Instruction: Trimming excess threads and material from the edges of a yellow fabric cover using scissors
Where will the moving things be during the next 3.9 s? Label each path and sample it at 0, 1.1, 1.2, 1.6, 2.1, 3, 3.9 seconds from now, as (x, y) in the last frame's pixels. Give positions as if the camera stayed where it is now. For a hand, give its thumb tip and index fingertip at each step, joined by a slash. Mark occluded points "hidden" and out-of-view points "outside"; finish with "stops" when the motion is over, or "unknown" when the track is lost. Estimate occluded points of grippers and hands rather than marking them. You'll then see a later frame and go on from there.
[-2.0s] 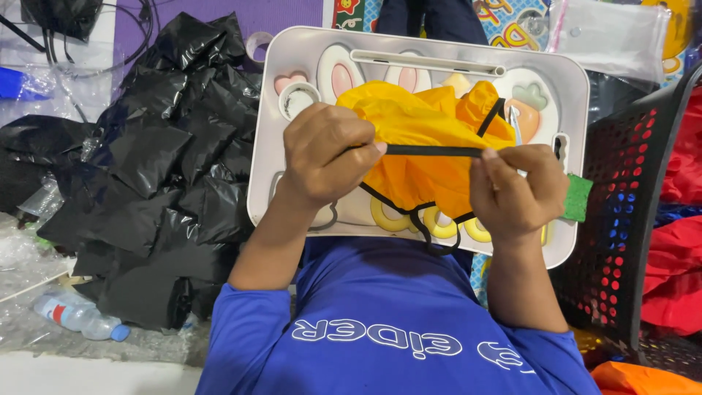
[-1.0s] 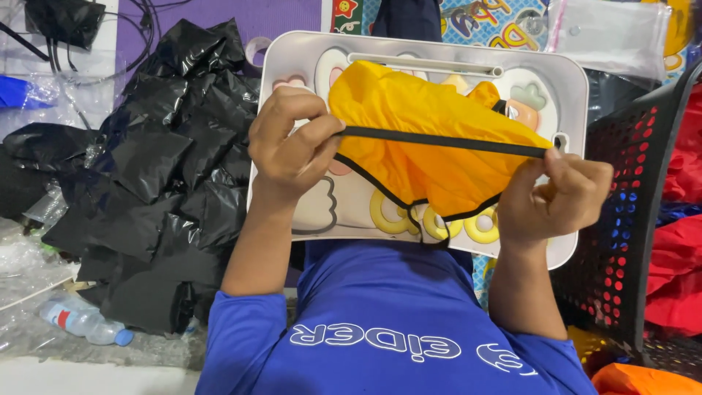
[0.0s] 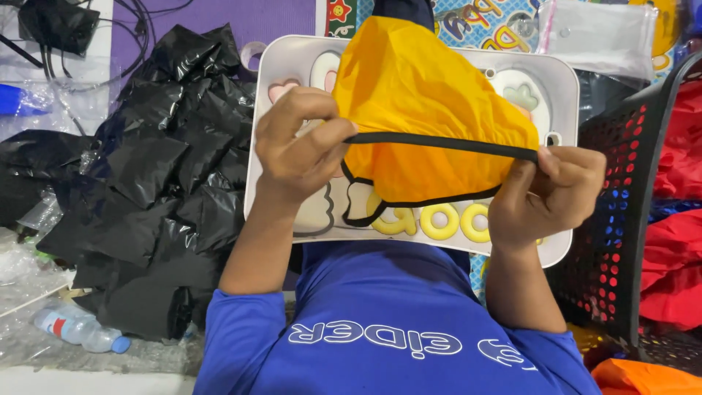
yellow fabric cover with black trim: (428, 118) (409, 138) (409, 138) (406, 130) (418, 120) (404, 130) (425, 138)
left hand: (338, 109)/(350, 124) (354, 119)/(350, 140) (359, 120)/(357, 140) (397, 142)/(414, 139) (350, 125)/(350, 135) (367, 126)/(364, 129) (329, 136)/(351, 122)
right hand: (536, 150)/(541, 164) (521, 141)/(517, 156) (519, 141)/(517, 155) (437, 157)/(458, 131) (545, 140)/(541, 153) (461, 156)/(494, 130) (516, 133)/(506, 125)

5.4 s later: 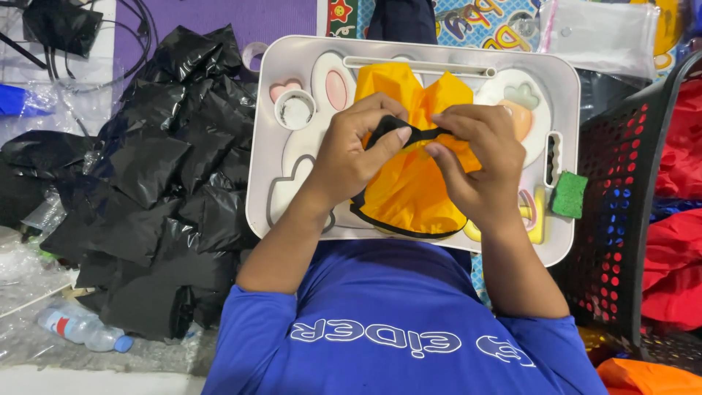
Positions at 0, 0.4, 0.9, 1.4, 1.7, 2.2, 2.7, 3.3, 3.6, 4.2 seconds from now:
yellow fabric cover with black trim: (415, 156) (410, 160) (420, 154) (386, 128) (386, 131) (380, 137) (393, 161) (387, 170) (383, 173) (381, 174)
pink-handled scissors: (508, 166) (508, 166) (508, 166) (513, 173) (513, 174) (511, 165) (501, 175) (458, 189) (460, 182) (463, 181)
left hand: (408, 127)/(398, 151) (411, 124)/(425, 102) (400, 123)/(407, 86) (397, 111)/(386, 89) (398, 113)/(385, 94) (401, 122)/(381, 113) (410, 135)/(387, 102) (402, 132)/(386, 111) (401, 138)/(386, 123) (404, 142)/(390, 128)
right hand: (429, 137)/(434, 118) (432, 120)/(428, 105) (528, 176)/(536, 169) (509, 202)/(526, 200) (502, 209)/(517, 207) (509, 210)/(510, 201) (478, 232)/(497, 199) (486, 217)/(492, 195) (486, 204)/(512, 202) (520, 199)/(516, 202)

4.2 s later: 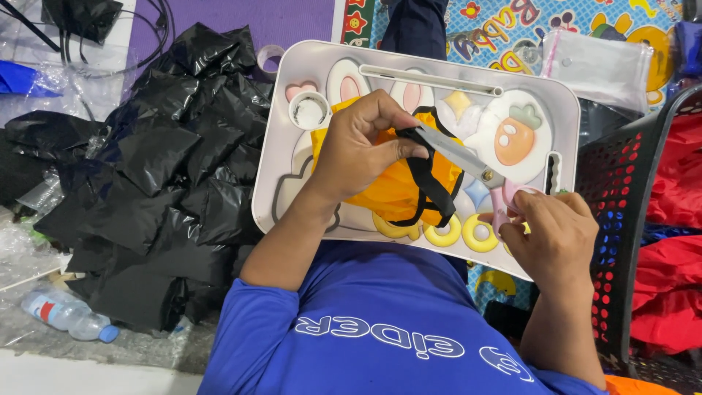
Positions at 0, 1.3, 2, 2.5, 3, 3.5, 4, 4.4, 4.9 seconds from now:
yellow fabric cover with black trim: (399, 172) (414, 186) (421, 206) (414, 202) (401, 183) (395, 180) (382, 170) (373, 157) (372, 154)
pink-handled scissors: (488, 176) (484, 180) (490, 181) (529, 168) (521, 171) (509, 171) (496, 176) (481, 184) (497, 184)
left hand: (424, 144)/(412, 129) (424, 135)/(405, 117) (425, 147)/(420, 127) (413, 132)/(418, 118) (411, 123)/(421, 102) (416, 121)/(419, 111) (410, 124)/(414, 107) (406, 132)/(402, 116) (403, 136)/(398, 124)
right hand: (524, 209)/(521, 212) (483, 221)/(513, 222) (491, 220)/(522, 207) (499, 222)/(545, 211) (498, 222)/(540, 210) (490, 222)/(527, 208) (476, 235)/(513, 215) (497, 228)/(508, 225) (484, 236)/(513, 223)

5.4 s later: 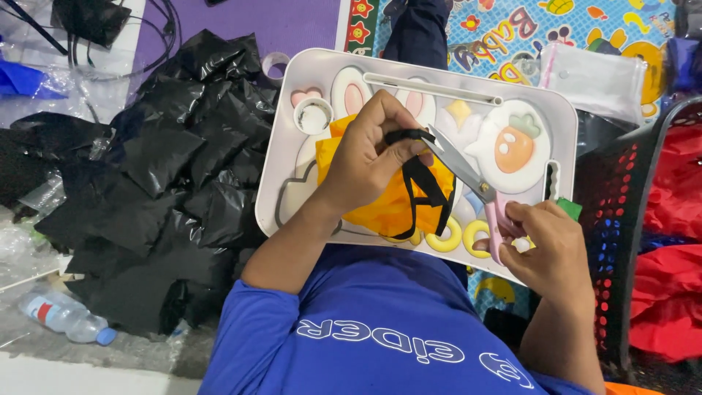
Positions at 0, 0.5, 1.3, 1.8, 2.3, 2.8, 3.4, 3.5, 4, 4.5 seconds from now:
yellow fabric cover with black trim: (395, 184) (396, 186) (394, 187) (392, 190) (393, 188) (399, 185) (409, 185) (408, 182) (399, 184) (402, 189)
pink-handled scissors: (484, 189) (484, 189) (476, 189) (473, 191) (474, 189) (524, 174) (533, 159) stops
left hand: (420, 142)/(410, 132) (424, 144)/(412, 137) (424, 146)/(415, 138) (427, 151)/(421, 142) (427, 156)/(418, 146) (432, 147)/(430, 136) (445, 155)/(447, 133) (457, 167)/(460, 133) (433, 169)/(443, 135) (441, 167)/(453, 159)
right hand: (478, 240)/(505, 221) (487, 236)/(507, 227) (472, 248)/(489, 225) (464, 258)/(484, 227) (469, 245)/(487, 229) (532, 216)/(539, 216) (503, 182)/(516, 182) (457, 218)/(487, 189) (508, 167)/(515, 158) (468, 172)/(472, 143)

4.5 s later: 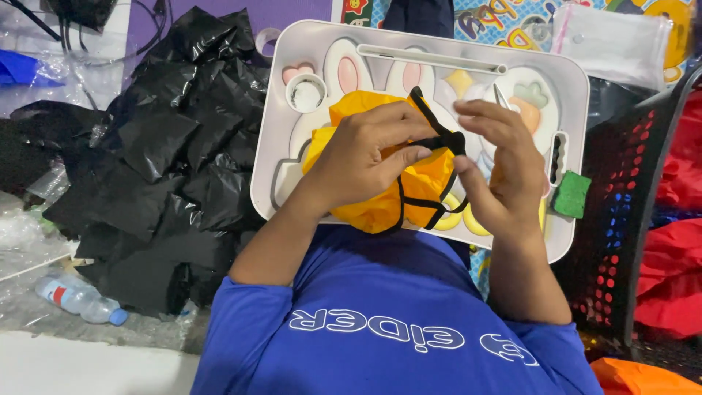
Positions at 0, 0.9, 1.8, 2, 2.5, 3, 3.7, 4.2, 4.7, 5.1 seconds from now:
yellow fabric cover with black trim: (389, 170) (422, 154) (412, 152) (410, 154) (415, 163) (413, 163) (424, 163) (423, 161) (421, 160) (417, 161)
pink-handled scissors: (511, 129) (511, 129) (511, 129) (511, 129) (511, 129) (511, 129) (511, 129) (511, 129) (532, 123) (467, 170)
left hand: (430, 146)/(444, 137) (407, 147)/(416, 158) (453, 165)/(450, 142) (433, 151)/(431, 128) (418, 157)/(417, 133) (424, 158)/(423, 140) (411, 148)/(410, 133) (415, 136)/(410, 129) (411, 134)/(406, 127) (414, 138)/(411, 132)
right hand: (460, 150)/(463, 119) (471, 155)/(475, 172) (450, 152)/(455, 161) (430, 175)/(432, 152) (428, 153)/(432, 142) (436, 147)/(433, 149) (529, 134)/(534, 139) (520, 188)/(534, 183) (519, 182)/(524, 171) (459, 219)/(485, 188)

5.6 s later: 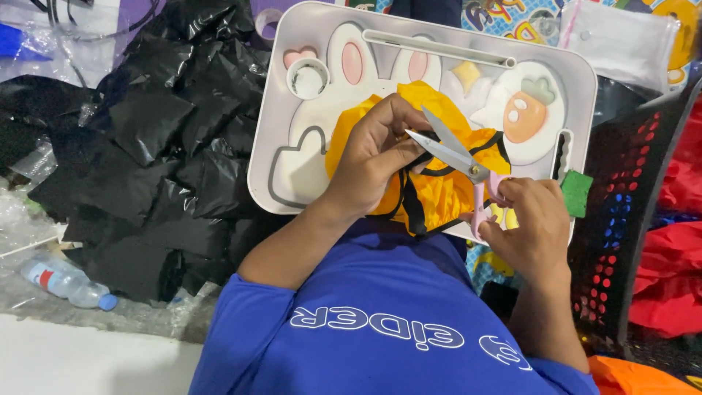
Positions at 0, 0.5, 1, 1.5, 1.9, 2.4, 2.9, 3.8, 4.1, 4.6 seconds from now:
yellow fabric cover with black trim: (423, 159) (424, 160) (425, 160) (425, 157) (425, 154) (424, 154) (427, 154) (402, 168) (403, 170) (411, 168)
pink-handled scissors: (476, 171) (483, 172) (497, 174) (542, 131) (534, 141) (523, 124) (523, 124) (523, 124) (523, 124) hidden
left hand: (427, 144)/(423, 132) (423, 145)/(420, 135) (425, 140)/(425, 132) (422, 131)/(434, 118) (421, 113)/(415, 112) (433, 118)/(412, 120) (394, 117)/(393, 114) (340, 125)/(333, 145) (330, 121)/(322, 142) (379, 136)/(401, 132)
right hand: (482, 204)/(492, 192) (468, 208)/(508, 196) (473, 220)/(515, 202) (521, 176)/(550, 191) (537, 176)/(549, 194) (525, 151)/(551, 143) (486, 134)/(484, 138) (510, 135)/(503, 137) (515, 132)/(509, 136) (443, 139)/(462, 105)

